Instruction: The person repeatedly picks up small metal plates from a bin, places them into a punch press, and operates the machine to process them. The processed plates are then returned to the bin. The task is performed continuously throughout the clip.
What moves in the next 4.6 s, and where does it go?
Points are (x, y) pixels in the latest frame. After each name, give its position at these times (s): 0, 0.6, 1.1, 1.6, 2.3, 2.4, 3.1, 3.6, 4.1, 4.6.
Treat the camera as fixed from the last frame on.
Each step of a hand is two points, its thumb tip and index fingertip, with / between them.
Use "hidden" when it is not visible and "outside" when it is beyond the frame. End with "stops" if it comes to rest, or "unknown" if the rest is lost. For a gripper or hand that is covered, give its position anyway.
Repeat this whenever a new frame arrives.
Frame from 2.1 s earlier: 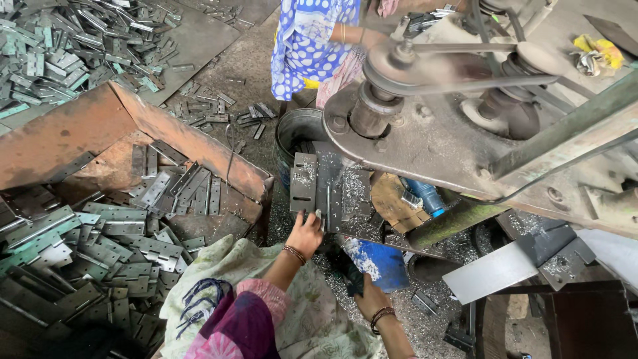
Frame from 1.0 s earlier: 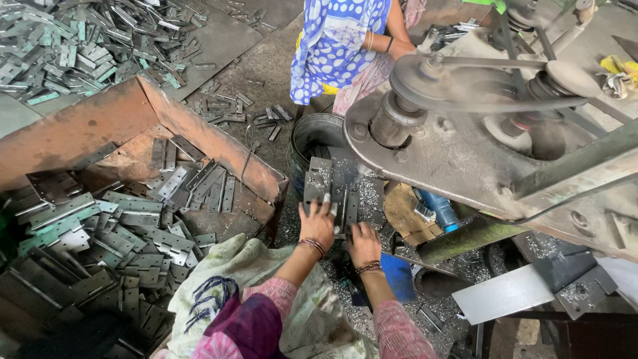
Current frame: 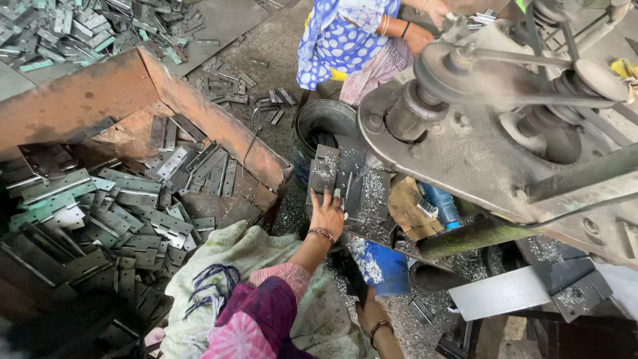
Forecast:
steel hinge plate: (348, 191) (346, 180) (348, 170) (349, 163) (353, 157) stops
steel hinge plate: hidden hidden hidden hidden hidden hidden (196, 204) (218, 207) (322, 192) (348, 194)
black machine lever handle: (350, 274) (347, 275) (345, 274) (354, 266) (368, 272) (369, 270) (374, 269) (373, 272) (359, 271) (355, 268)
left hand: (341, 213)/(337, 204) (339, 214)/(338, 200) (337, 204)/(333, 197) (338, 196)/(335, 186) (284, 191)/(277, 184) (249, 207)/(246, 198) (208, 224)/(216, 221) (215, 207)/(220, 206) (300, 203)/(312, 196) (341, 227)/(344, 218)
right hand: (359, 302)/(374, 284) (354, 300)/(364, 287) (353, 301)/(365, 282) (365, 301)/(378, 280) (368, 297)/(381, 280) (373, 298)/(387, 279) (375, 295)/(389, 284) (373, 297)/(386, 286) (362, 297)/(375, 280) (363, 296)/(375, 279)

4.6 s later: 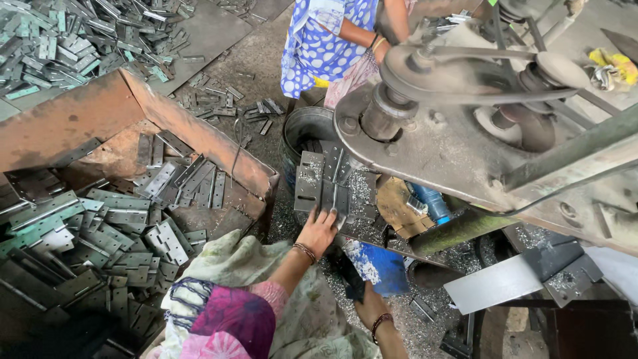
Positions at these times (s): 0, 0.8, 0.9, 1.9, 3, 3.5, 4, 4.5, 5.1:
steel hinge plate: (335, 200) (336, 196) (336, 193) (340, 188) (340, 172) (343, 171) (336, 206) (349, 213) (336, 206)
left hand: (330, 233)/(333, 225) (326, 217)/(324, 208) (326, 214)/(323, 207) (336, 214)/(331, 207) (327, 199)/(327, 188) (328, 194)/(330, 178) (321, 238)/(321, 228) (331, 221)/(328, 219) (326, 222)/(321, 201)
right hand: (357, 302)/(368, 283) (348, 300)/(360, 289) (353, 298)/(364, 285) (342, 302)/(357, 283) (357, 301)/(367, 292) (346, 307)/(363, 289) (356, 300)/(365, 286) (363, 261)/(371, 249) (344, 234)/(343, 216)

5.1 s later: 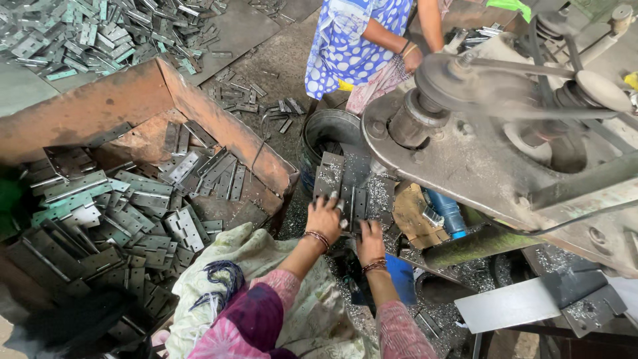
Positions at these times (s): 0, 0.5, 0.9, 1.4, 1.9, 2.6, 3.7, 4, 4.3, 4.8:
steel hinge plate: (353, 206) (353, 197) (353, 195) (352, 187) (352, 176) (359, 171) (364, 180) stops
steel hinge plate: hidden hidden hidden hidden hidden hidden (227, 172) (222, 183) (245, 190) (288, 203)
black machine lever handle: (354, 273) (356, 276) (349, 280) (350, 282) (347, 281) (350, 283) hidden hidden hidden (367, 281)
left hand: (343, 221)/(339, 200) (345, 220)/(343, 212) (346, 221)/(344, 211) (342, 219)/(340, 209) (345, 210)/(342, 202) (347, 199)/(344, 193) (226, 193)/(221, 182) (221, 193)/(217, 187) (225, 206)/(210, 198) (274, 211)/(269, 197)
right hand: (359, 234)/(360, 217) (364, 308)/(378, 290) (357, 307)/(370, 290) stops

